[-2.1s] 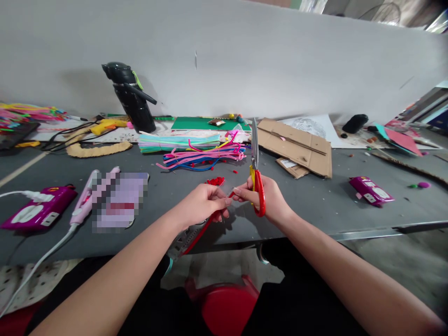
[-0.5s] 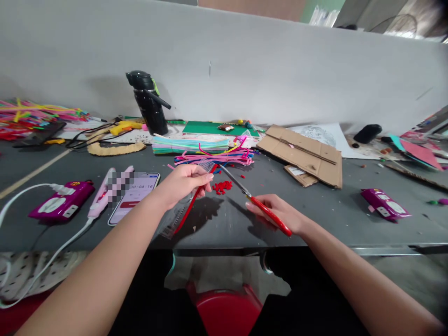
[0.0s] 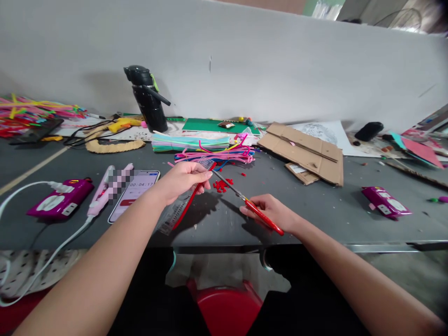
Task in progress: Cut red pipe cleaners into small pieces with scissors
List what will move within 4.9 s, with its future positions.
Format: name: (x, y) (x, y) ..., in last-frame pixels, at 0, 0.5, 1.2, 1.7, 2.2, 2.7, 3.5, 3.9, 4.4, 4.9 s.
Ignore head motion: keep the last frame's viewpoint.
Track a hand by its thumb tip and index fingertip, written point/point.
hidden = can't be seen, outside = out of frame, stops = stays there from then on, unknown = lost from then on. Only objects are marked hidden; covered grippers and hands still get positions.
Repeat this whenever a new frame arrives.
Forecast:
red-handled scissors: (245, 199) (245, 199) (244, 198) (243, 198) (242, 195) (251, 186) (265, 174) (267, 172) (267, 173) (245, 200)
red pipe cleaner: (192, 198) (191, 200) (190, 198) (190, 197) (190, 195) (196, 197) (213, 223) (214, 222) (213, 214) (193, 194)
clear plastic ruler: (183, 201) (183, 201) (181, 199) (181, 199) (184, 195) (190, 198) (203, 225) (202, 223) (203, 216) (185, 197)
left hand: (214, 175)/(208, 181) (215, 177)/(208, 183) (214, 177)/(207, 182) (214, 177)/(207, 182) (215, 174)/(208, 180) (220, 179)/(213, 185) (245, 203)/(235, 208) (243, 203)/(233, 209) (239, 197)/(231, 203) (214, 175)/(208, 181)
right hand: (240, 212)/(256, 217) (240, 211)/(255, 218) (241, 214)/(256, 218) (241, 215)/(259, 217) (239, 211)/(257, 215) (241, 204)/(253, 207) (242, 197)/(255, 192) (243, 192)/(255, 191) (249, 188)/(257, 193) (242, 214)/(256, 221)

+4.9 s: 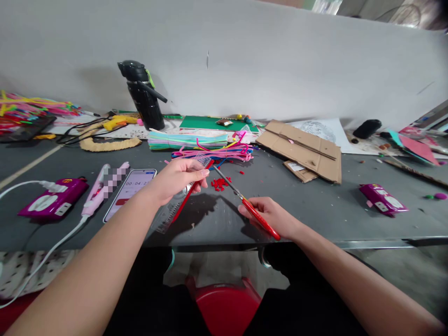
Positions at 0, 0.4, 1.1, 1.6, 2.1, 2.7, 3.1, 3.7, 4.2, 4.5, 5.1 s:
red-handled scissors: (243, 199) (241, 199) (240, 199) (239, 198) (239, 197) (257, 174) (255, 175) (259, 170) (246, 178) (241, 188) (237, 191)
red pipe cleaner: (190, 193) (188, 194) (189, 195) (187, 195) (185, 194) (208, 218) (208, 217) (210, 212) (195, 195) (187, 184) (189, 187)
clear plastic ruler: (182, 196) (179, 198) (180, 198) (178, 198) (177, 197) (199, 219) (198, 218) (199, 214) (185, 198) (178, 188) (180, 191)
left hand: (211, 173)/(205, 179) (210, 175)/(203, 181) (211, 176)/(203, 183) (210, 177)/(203, 183) (209, 176)/(202, 182) (238, 199)/(229, 205) (237, 199)/(228, 205) (237, 196)/(227, 201) (219, 180)/(212, 184) (207, 167)/(200, 173) (209, 169)/(203, 175)
right hand: (240, 213)/(254, 220) (238, 215)/(251, 220) (238, 215)/(251, 220) (237, 214)/(252, 219) (236, 214)/(254, 218) (237, 197)/(252, 197) (234, 196)/(245, 199) (237, 190)/(242, 190) (238, 188)/(247, 199) (236, 194)/(250, 209) (234, 201)/(248, 209)

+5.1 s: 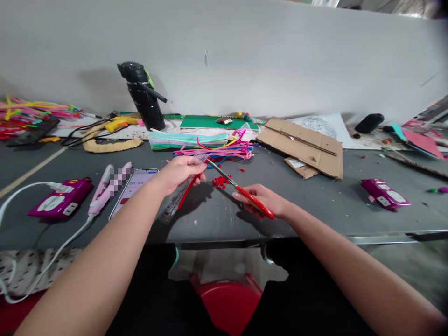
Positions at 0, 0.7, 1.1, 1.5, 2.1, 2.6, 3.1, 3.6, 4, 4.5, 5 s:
red-handled scissors: (237, 188) (236, 187) (235, 186) (235, 186) (236, 187) (235, 187) (235, 187) (234, 188) (235, 184) (256, 166) (261, 164)
red pipe cleaner: (190, 185) (190, 185) (190, 185) (190, 185) (190, 185) (190, 185) (190, 185) (189, 187) (187, 186) (209, 208) (211, 205)
clear plastic ruler: (181, 189) (181, 189) (181, 189) (180, 190) (181, 190) (181, 190) (181, 190) (179, 190) (178, 190) (201, 208) (201, 208)
left hand: (210, 167)/(204, 173) (209, 167)/(204, 172) (209, 167)/(204, 172) (209, 167)/(204, 172) (209, 166)/(204, 173) (210, 166)/(204, 172) (210, 167)/(205, 172) (209, 170)/(203, 173) (207, 166)/(201, 172) (237, 188)/(229, 195) (237, 190)/(228, 195)
right hand: (235, 197)/(249, 206) (233, 198)/(248, 205) (232, 199)/(247, 204) (232, 199)/(247, 205) (233, 199)/(247, 204) (233, 197)/(248, 205) (233, 198)/(247, 205) (232, 199)/(248, 204) (232, 193)/(249, 204) (233, 188)/(240, 188) (235, 183)/(245, 184)

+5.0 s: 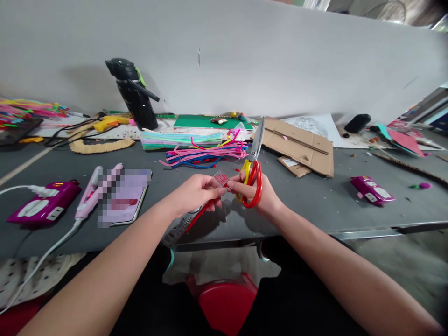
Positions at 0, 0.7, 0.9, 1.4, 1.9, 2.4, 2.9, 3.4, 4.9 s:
red-handled scissors: (254, 163) (244, 169) (236, 184) (231, 189) (230, 189) (229, 189) (229, 189) (229, 189) (251, 164)
red pipe cleaner: (205, 206) (195, 193) (182, 180) (183, 183) (181, 183) (181, 184) (181, 184) (181, 185) (206, 203)
clear plastic ruler: (195, 209) (185, 197) (173, 187) (173, 189) (171, 190) (171, 190) (170, 190) (171, 191) (195, 207)
left hand: (231, 190)/(223, 196) (216, 177)/(210, 183) (200, 164)/(194, 170) (202, 166)/(196, 173) (201, 167)/(195, 173) (202, 168)/(195, 174) (202, 168)/(196, 174) (202, 169)/(195, 174) (230, 188)/(223, 195)
right hand: (229, 183)/(239, 184) (234, 181)/(244, 192) (232, 194)/(248, 203) (228, 200)/(243, 207) (227, 201)/(242, 208) (227, 201)/(241, 208) (226, 202)/(242, 208) (224, 202)/(242, 208) (226, 182)/(238, 184)

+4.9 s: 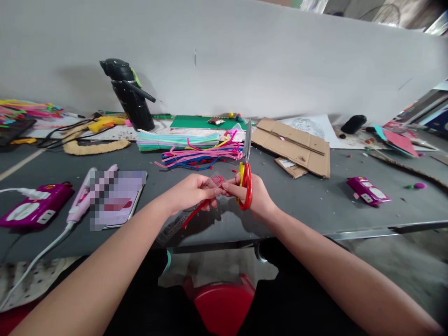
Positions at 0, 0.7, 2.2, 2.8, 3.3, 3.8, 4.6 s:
red-handled scissors: (246, 165) (242, 169) (227, 192) (227, 193) (227, 191) (226, 189) (244, 168)
red pipe cleaner: (201, 205) (193, 194) (180, 185) (180, 186) (181, 186) (180, 186) (200, 206)
clear plastic ruler: (190, 210) (180, 200) (168, 193) (169, 194) (169, 194) (169, 194) (189, 210)
left hand: (225, 190)/(218, 197) (213, 180)/(207, 187) (199, 171)/(192, 178) (199, 172)/(192, 178) (200, 171)/(193, 178) (200, 171)/(193, 176) (226, 192)/(218, 198)
right hand: (220, 184)/(233, 186) (230, 182)/(237, 190) (224, 207)/(241, 211) (224, 207)/(239, 212) (224, 205)/(242, 209) (224, 201)/(241, 209) (224, 191)/(235, 192)

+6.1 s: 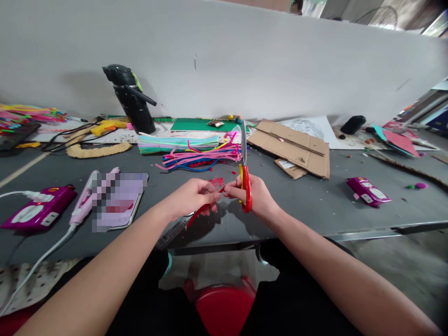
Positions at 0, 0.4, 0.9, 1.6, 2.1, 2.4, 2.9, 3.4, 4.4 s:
red-handled scissors: (244, 166) (246, 166) (240, 170) (226, 191) (226, 191) (226, 191) (226, 191) (228, 187) (244, 166)
red pipe cleaner: (205, 205) (205, 206) (197, 200) (178, 184) (180, 184) (180, 184) (180, 184) (182, 183) (204, 202)
clear plastic ruler: (191, 214) (190, 214) (183, 208) (168, 192) (169, 193) (169, 194) (169, 194) (171, 193) (189, 213)
left hand: (226, 195)/(218, 201) (227, 194)/(217, 201) (219, 187)/(213, 193) (197, 171)/(191, 178) (198, 172)/(193, 179) (198, 172)/(192, 179) (198, 172)/(193, 179) (200, 172)/(194, 178) (223, 193)/(218, 197)
right hand: (224, 188)/(236, 189) (225, 187)/(235, 186) (227, 186)/(237, 189) (223, 206)/(241, 209) (223, 206)/(238, 210) (222, 206)/(239, 210) (222, 206)/(240, 209) (224, 199)/(241, 207) (222, 187)/(229, 188)

